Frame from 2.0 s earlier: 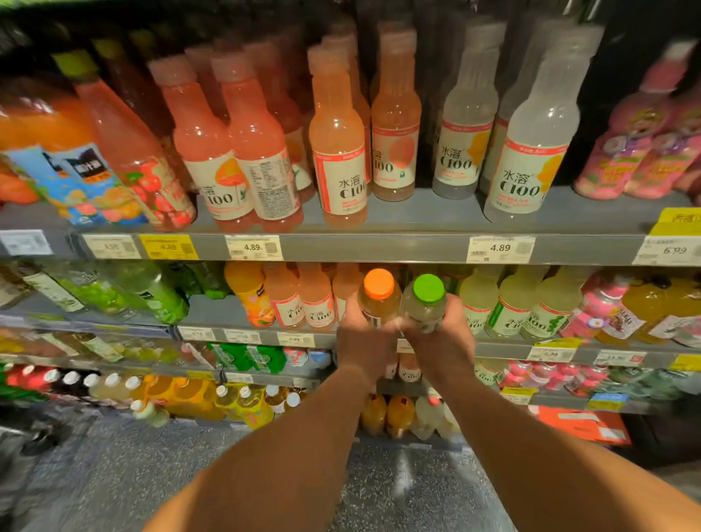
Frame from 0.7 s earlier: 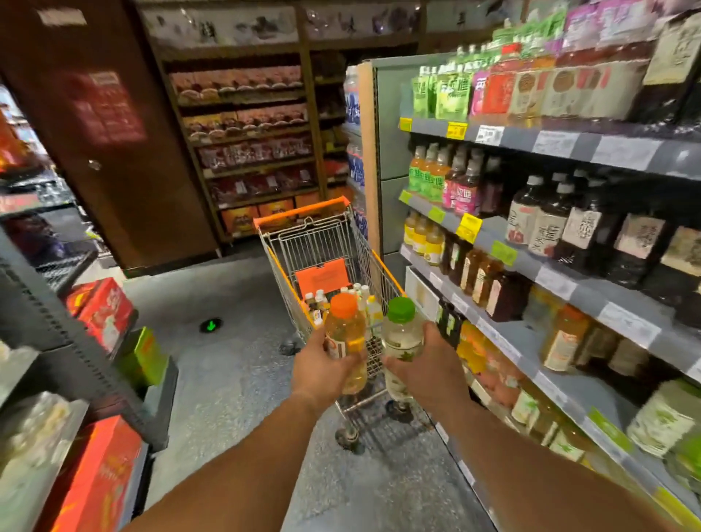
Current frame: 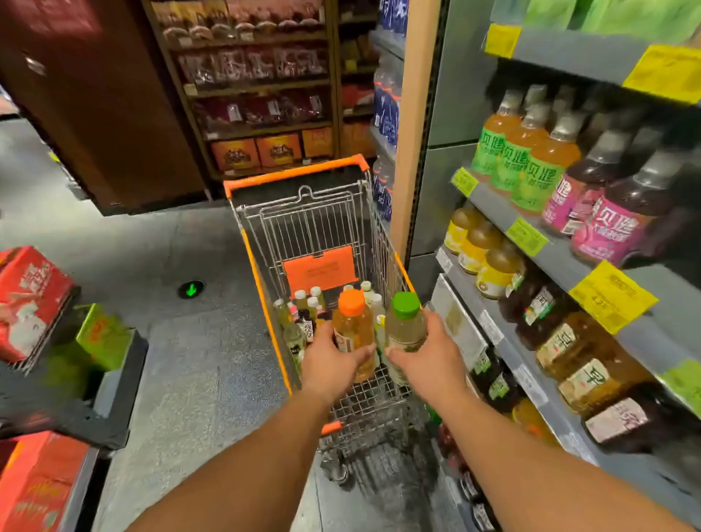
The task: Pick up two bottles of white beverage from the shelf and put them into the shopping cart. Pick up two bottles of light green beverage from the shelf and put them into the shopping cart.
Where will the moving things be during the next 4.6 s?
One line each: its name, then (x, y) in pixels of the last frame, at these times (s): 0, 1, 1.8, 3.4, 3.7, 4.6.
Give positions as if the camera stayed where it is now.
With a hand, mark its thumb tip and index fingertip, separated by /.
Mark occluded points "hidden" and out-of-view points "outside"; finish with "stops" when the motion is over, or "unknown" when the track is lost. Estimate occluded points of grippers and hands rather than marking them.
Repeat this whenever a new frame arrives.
amber tea bottle with orange cap: (354, 332) (372, 389) (376, 392) (349, 378) stops
pale drink bottle with green cap: (404, 335) (392, 353) (396, 357) (391, 362) stops
pink drink bottle with white cap: hidden (310, 366) (310, 366) (306, 359) (305, 360) (313, 284)
light green drink bottle with white cap: (303, 360) (303, 360) (303, 360) (327, 351) (327, 358) (348, 275)
left hand: (374, 346)/(348, 328) (380, 361)/(364, 349) (383, 360)/(363, 346) (318, 351)/(319, 358) (316, 356)/(315, 357) (321, 275)/(315, 271)
right hand: (386, 350)/(410, 320) (381, 357)/(391, 343) (383, 363)/(398, 347) (321, 357)/(323, 350) (324, 359)/(326, 359) (342, 274)/(354, 274)

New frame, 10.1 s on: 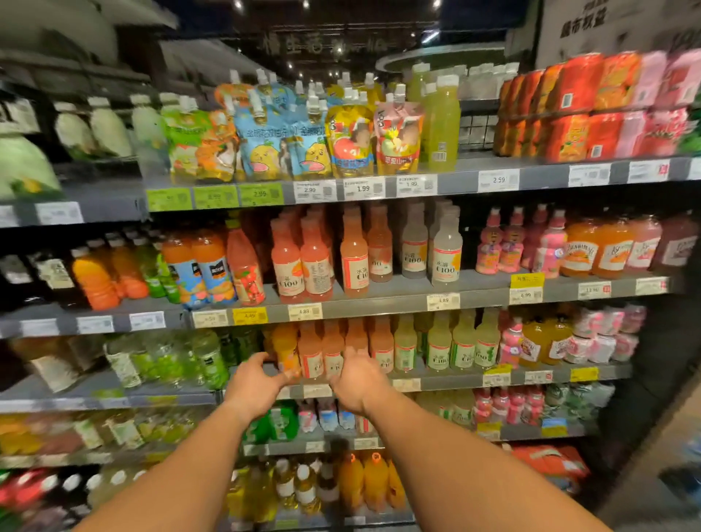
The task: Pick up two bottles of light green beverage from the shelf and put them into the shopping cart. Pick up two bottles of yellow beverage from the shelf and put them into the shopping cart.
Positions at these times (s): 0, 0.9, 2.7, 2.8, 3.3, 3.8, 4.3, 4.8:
left hand: (293, 372)/(268, 356) outside outside outside outside outside outside outside
right hand: (331, 373)/(347, 358) outside outside outside outside outside outside outside

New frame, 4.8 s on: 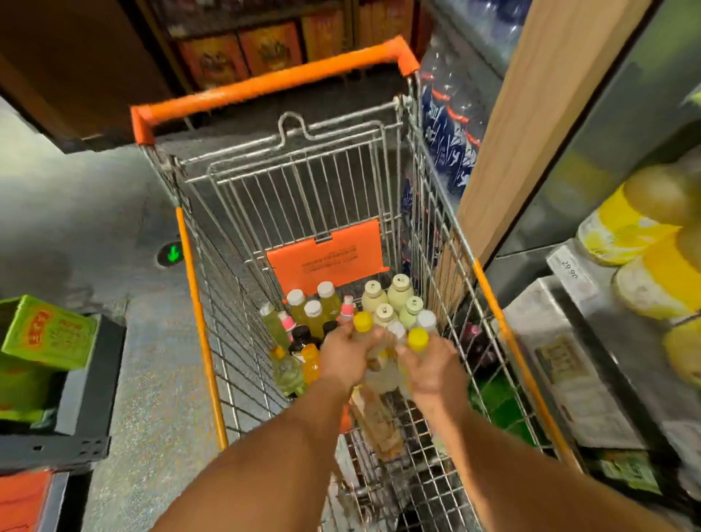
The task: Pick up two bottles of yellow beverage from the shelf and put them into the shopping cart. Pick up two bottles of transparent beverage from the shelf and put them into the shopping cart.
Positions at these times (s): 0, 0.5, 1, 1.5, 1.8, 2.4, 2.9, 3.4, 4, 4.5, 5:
cloudy white bottle with yellow cap: (373, 353) (300, 348) hidden hidden hidden hidden hidden hidden hidden hidden hidden
cloudy white bottle with yellow cap: (414, 360) (395, 404) hidden hidden hidden hidden hidden hidden hidden hidden hidden
left hand: (383, 330)/(373, 336) (322, 320)/(311, 316) unknown
right hand: (399, 342)/(411, 341) (387, 330)/(449, 348) unknown

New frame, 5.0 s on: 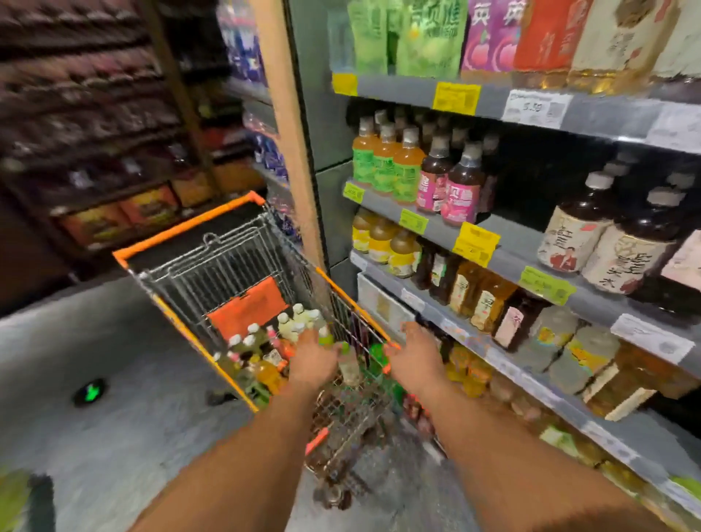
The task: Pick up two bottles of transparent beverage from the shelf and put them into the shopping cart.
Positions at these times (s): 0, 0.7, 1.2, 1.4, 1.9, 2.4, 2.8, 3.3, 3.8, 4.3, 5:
amber tea bottle with orange cap: hidden (302, 383) (302, 383) (302, 383) (300, 380) (292, 363) (262, 303) (310, 331) outside outside outside
pale drink bottle with green cap: (348, 364) (348, 364) (348, 364) (348, 364) (339, 355) (326, 347) (303, 296) (363, 334) outside outside outside
left hand: (338, 346)/(325, 334) (259, 366)/(243, 354) (270, 355)/(263, 346) (282, 363)/(279, 362) (307, 369)/(299, 384) (303, 362)/(283, 363) (273, 306)/(258, 293) (334, 330)/(326, 286) outside outside outside
right hand: (388, 344)/(402, 328) (319, 357)/(334, 339) (338, 347)/(336, 336) (339, 354)/(338, 341) (333, 364)/(340, 350) (318, 352)/(325, 341) (292, 293)/(308, 282) (343, 304)/(401, 283) outside outside outside

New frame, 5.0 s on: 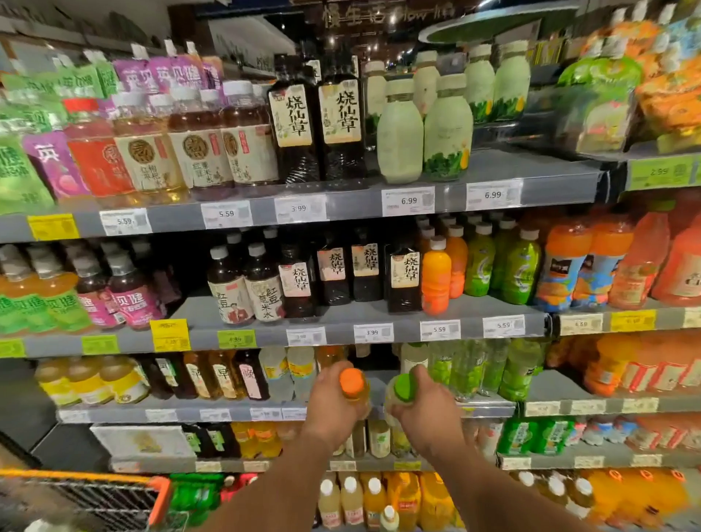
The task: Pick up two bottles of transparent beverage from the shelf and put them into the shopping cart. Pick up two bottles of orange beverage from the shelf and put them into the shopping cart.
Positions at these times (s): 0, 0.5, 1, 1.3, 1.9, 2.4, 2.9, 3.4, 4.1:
amber tea bottle with orange cap: (354, 395) (360, 370) (362, 369) (362, 370) (361, 367) (353, 368) hidden hidden hidden
pale drink bottle with green cap: (400, 399) (384, 368) (383, 367) (381, 370) (377, 367) (380, 366) hidden hidden hidden
left hand: (370, 411)/(359, 369) (362, 382)/(360, 356) (356, 375)/(355, 359) (350, 374)/(348, 368) (346, 371)/(351, 355) (267, 449)/(248, 430) outside outside outside
right hand: (390, 401)/(408, 386) (377, 379)/(388, 360) (383, 362)/(391, 356) (385, 361)/(388, 360) (385, 367)/(390, 351) (306, 411)/(308, 402) outside outside outside

